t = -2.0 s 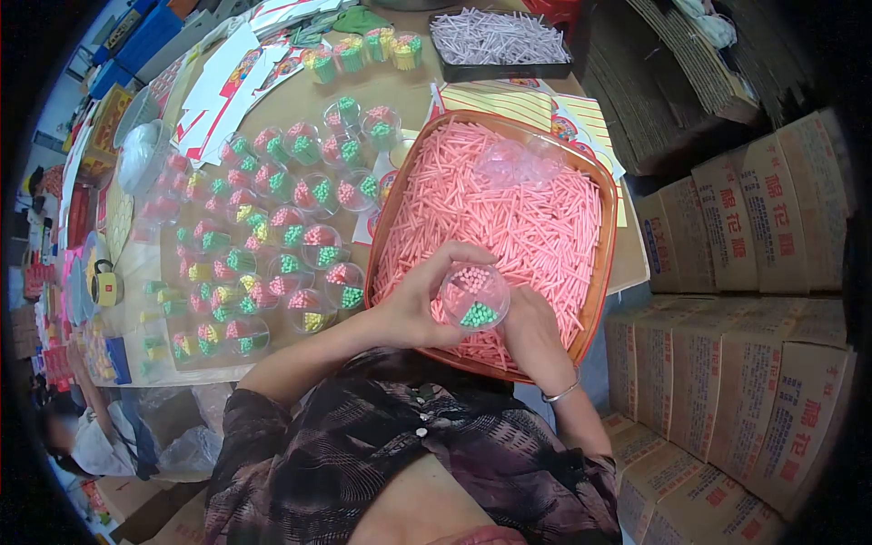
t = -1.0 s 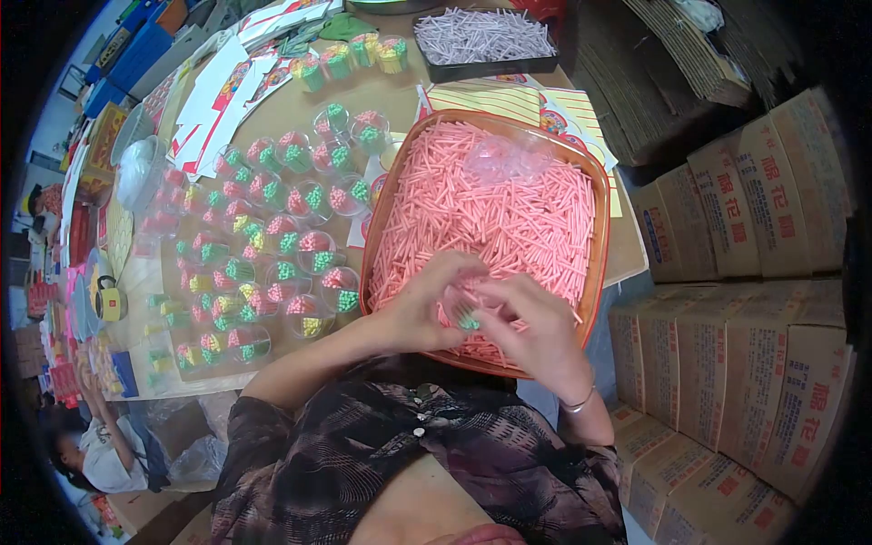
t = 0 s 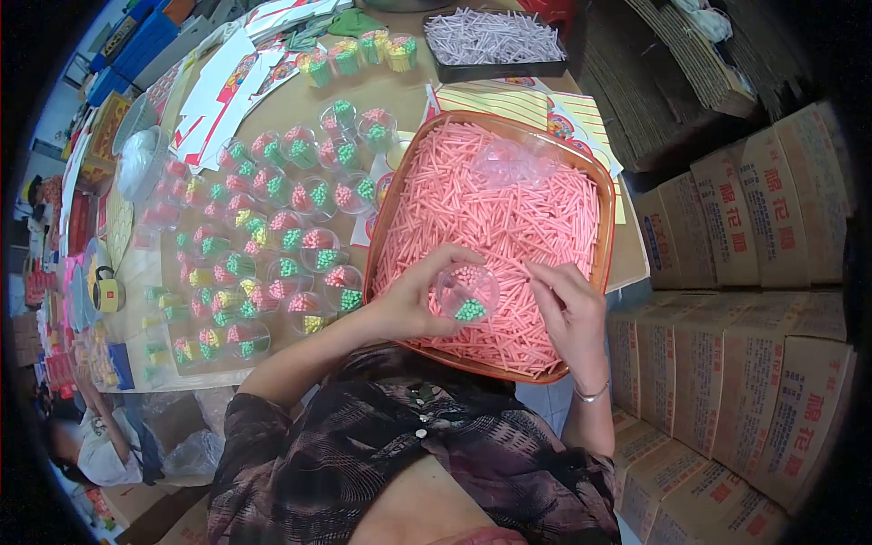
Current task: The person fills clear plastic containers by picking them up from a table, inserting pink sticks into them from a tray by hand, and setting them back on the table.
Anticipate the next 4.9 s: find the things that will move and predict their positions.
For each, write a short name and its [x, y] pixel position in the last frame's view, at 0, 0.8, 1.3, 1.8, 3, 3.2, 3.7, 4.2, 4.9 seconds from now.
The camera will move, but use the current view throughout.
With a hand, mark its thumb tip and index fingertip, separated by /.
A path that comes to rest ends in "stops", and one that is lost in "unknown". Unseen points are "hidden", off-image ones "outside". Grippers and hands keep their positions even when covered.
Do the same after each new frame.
clear container with pink and green sticks: [465, 293] [473, 289] [309, 288] [281, 342] [278, 335] stops
left hand: [460, 323]/[481, 266] [469, 318]/[475, 253] [313, 325]/[291, 258] [284, 365]/[263, 327] [146, 349]/[126, 358] [273, 309]/[265, 282] [473, 317]/[480, 289] [484, 304]/[493, 264] [508, 312]/[498, 272]
right hand: [531, 289]/[529, 275] [452, 321]/[456, 272] [515, 277]/[514, 251] [483, 280]/[477, 262] [515, 284]/[513, 272] [528, 297]/[530, 288] [522, 306]/[522, 296] [517, 283]/[514, 267] [497, 281]/[501, 287]

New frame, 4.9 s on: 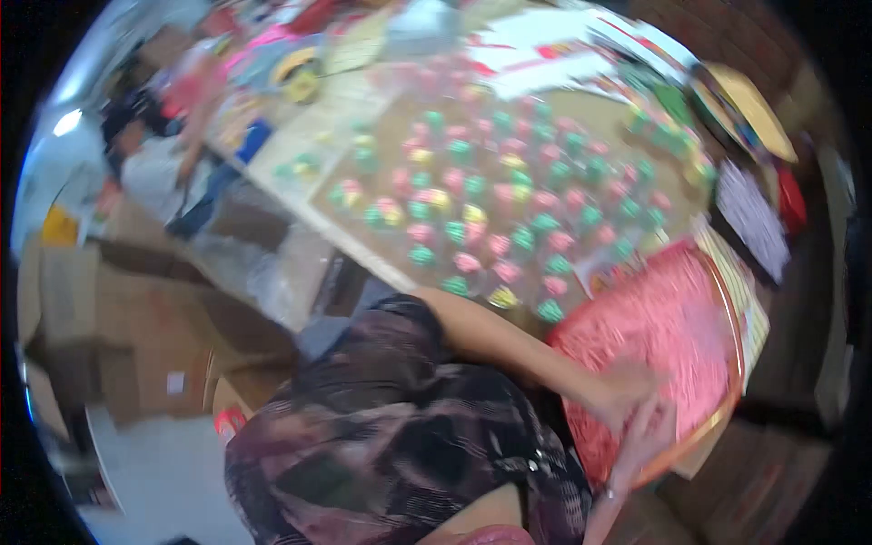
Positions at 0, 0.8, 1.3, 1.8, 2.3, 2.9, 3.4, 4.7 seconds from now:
clear container with yellow and green sticks: [364, 147] [364, 147] [364, 147] [364, 147] [364, 147] [364, 147] [365, 144] [639, 384]
bunch of pink sticks: [643, 403] [640, 410] [636, 413] [653, 412] [655, 401] [643, 388] [631, 389] [668, 428]
left hand: [625, 421]/[648, 390] [616, 427]/[618, 425] [617, 426]/[627, 423] [659, 384]/[662, 388] [663, 379]/[658, 389] [379, 145]/[357, 116] [369, 158]/[355, 138] [627, 397]/[666, 377]
right hand: [649, 398]/[644, 403] [665, 398]/[663, 400] [647, 399]/[637, 400] [674, 398]/[665, 402] [671, 393]/[662, 400] [637, 371]/[639, 380] [629, 375]/[631, 387] [667, 410]/[665, 422]

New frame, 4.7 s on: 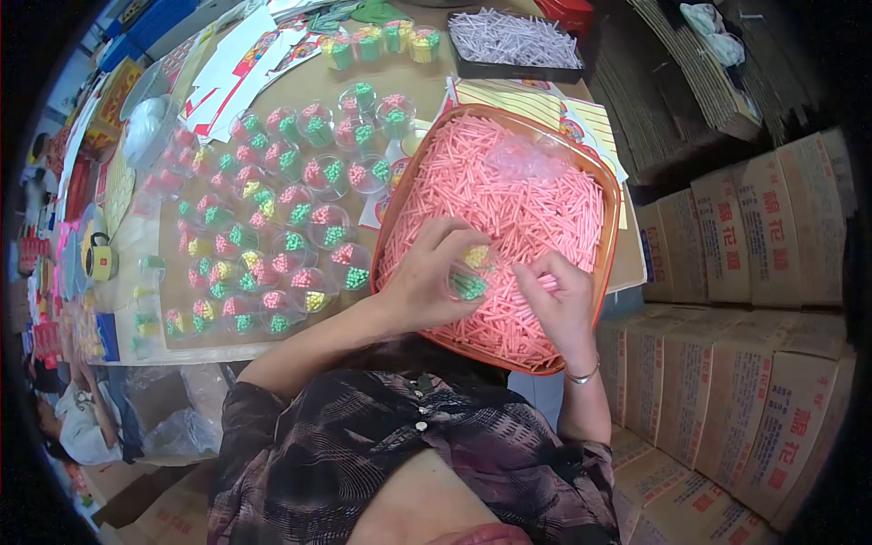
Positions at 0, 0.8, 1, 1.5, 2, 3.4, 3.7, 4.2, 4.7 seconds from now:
clear container with yellow and green sticks: [470, 272] [484, 285] [462, 258] [482, 275] [475, 272] [470, 271] [466, 277] [448, 229] [449, 230]
bunch of pink sticks: [542, 282] [515, 272] [546, 281] [531, 263] [515, 271] hidden hidden hidden hidden
left hand: [473, 291]/[487, 245] [484, 288]/[504, 258] [472, 270]/[483, 231] [487, 299]/[489, 244] [487, 296]/[484, 240] [480, 293]/[477, 236] [476, 294]/[477, 238] [451, 258]/[459, 206] [495, 310]/[511, 284]
right hand: [524, 269]/[534, 280] [506, 277]/[527, 287] [534, 287]/[550, 293] [522, 252]/[531, 254] [501, 260]/[512, 261] [529, 273]/[540, 235] [529, 273]/[531, 252] [519, 292]/[513, 279] [507, 311]/[502, 299]

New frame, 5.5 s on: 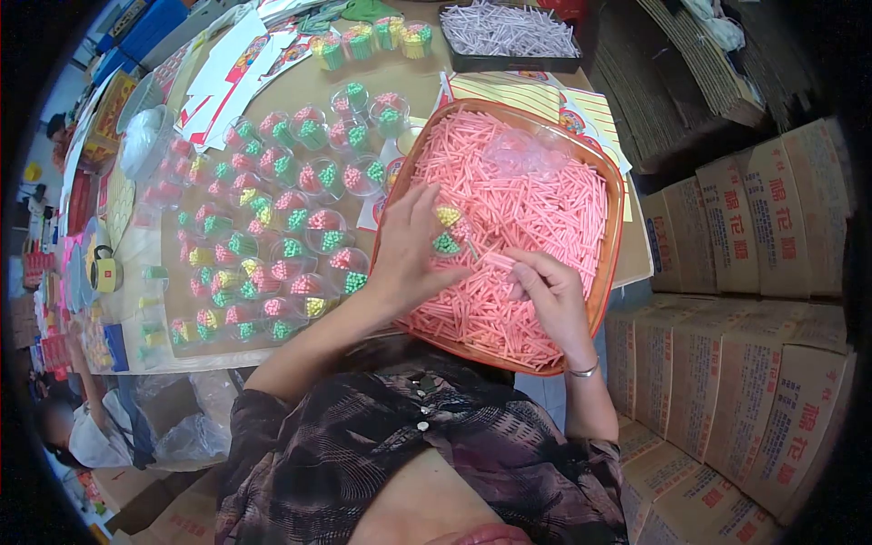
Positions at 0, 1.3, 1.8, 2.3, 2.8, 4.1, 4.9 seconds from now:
clear container with yellow and green sticks: [443, 230] [449, 251] [435, 260] [411, 251] [417, 298] [206, 335] [169, 364]
small bunch of pink sticks: [504, 263] [497, 245] hidden hidden hidden hidden hidden
left hand: [455, 256]/[452, 210] [461, 279]/[460, 220] [440, 286]/[441, 231] [429, 279]/[416, 221] [417, 309]/[415, 260] [230, 352]/[186, 321] [183, 362]/[154, 363]
right hand: [512, 274]/[500, 258] [493, 265]/[493, 256] [473, 252]/[480, 251] [472, 265]/[476, 262] [464, 251]/[465, 246] [329, 268]/[322, 264] [262, 333]/[255, 332]

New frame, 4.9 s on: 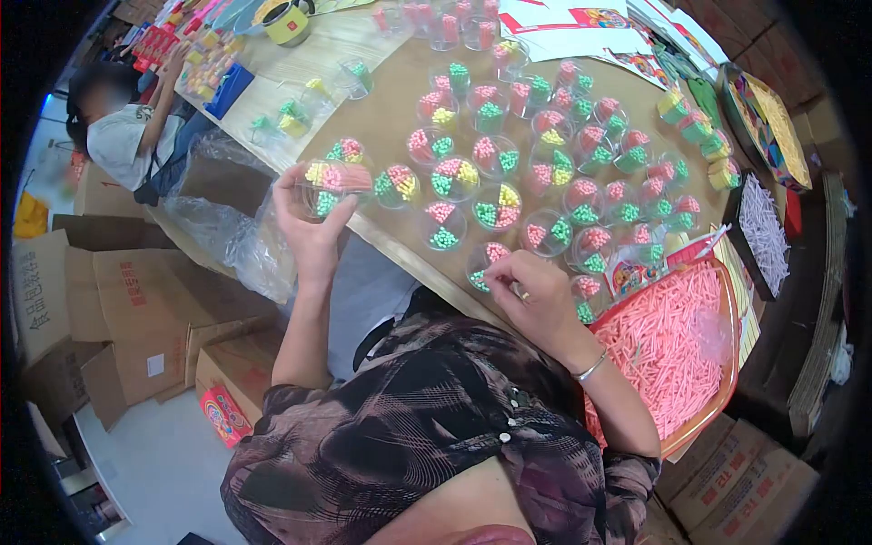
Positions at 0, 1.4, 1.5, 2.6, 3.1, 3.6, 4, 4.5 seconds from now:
clear container with yellow and green sticks: [331, 188] [390, 118] stops
green stick: hidden hidden hidden hidden [687, 334] [660, 306] [673, 260] hidden
left hand: [351, 204]/[305, 166] [495, 158]/[491, 115] [563, 281]/[594, 259] [605, 383]/[615, 365] [617, 387]/[632, 383] [565, 321]/[570, 320] [548, 297]/[554, 296] [544, 291]/[551, 287]
right hand: [497, 284]/[495, 279] [679, 373]/[681, 367] [676, 397]/[679, 391] [647, 351]/[647, 356] [700, 328]/[701, 323] [665, 309]/[666, 308] [675, 265]/[676, 258] [661, 212]/[661, 207]

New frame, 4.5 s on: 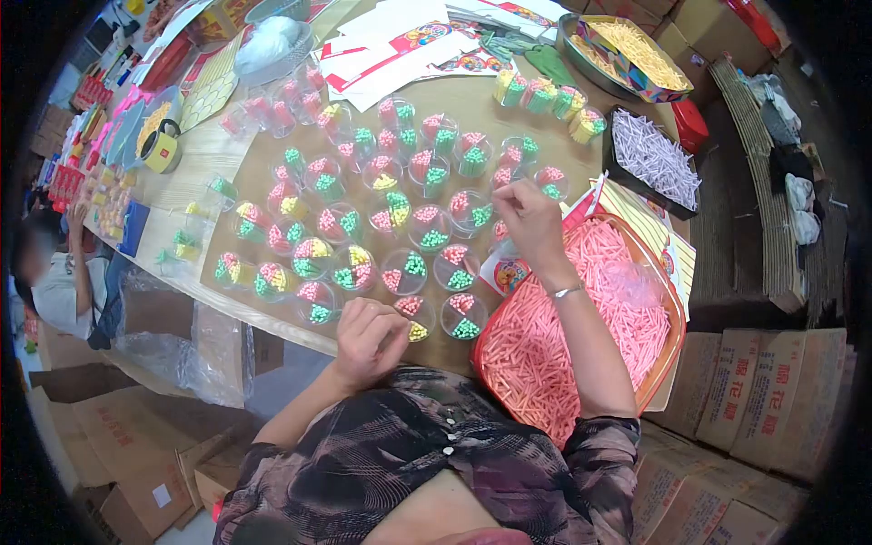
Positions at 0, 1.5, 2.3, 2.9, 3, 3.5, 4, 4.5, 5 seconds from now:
bunch of pink sticks: hidden hidden hidden hidden hidden [594, 376] [608, 380] [611, 374] [611, 358]
left hand: [406, 328]/[405, 323] [411, 321]/[412, 317] [514, 366]/[530, 357] [555, 391]/[563, 385] [553, 386]/[562, 379] [569, 389]/[580, 372] [588, 396]/[618, 339] [612, 359]/[610, 359] [611, 334]/[606, 349]
right hand: [502, 203]/[499, 199] [544, 232]/[547, 232] [600, 318]/[603, 313] [613, 379]/[614, 373] [613, 380]/[613, 374] [603, 379]/[600, 366] [610, 375]/[612, 374] [616, 363]/[613, 356] [612, 363]/[604, 356]

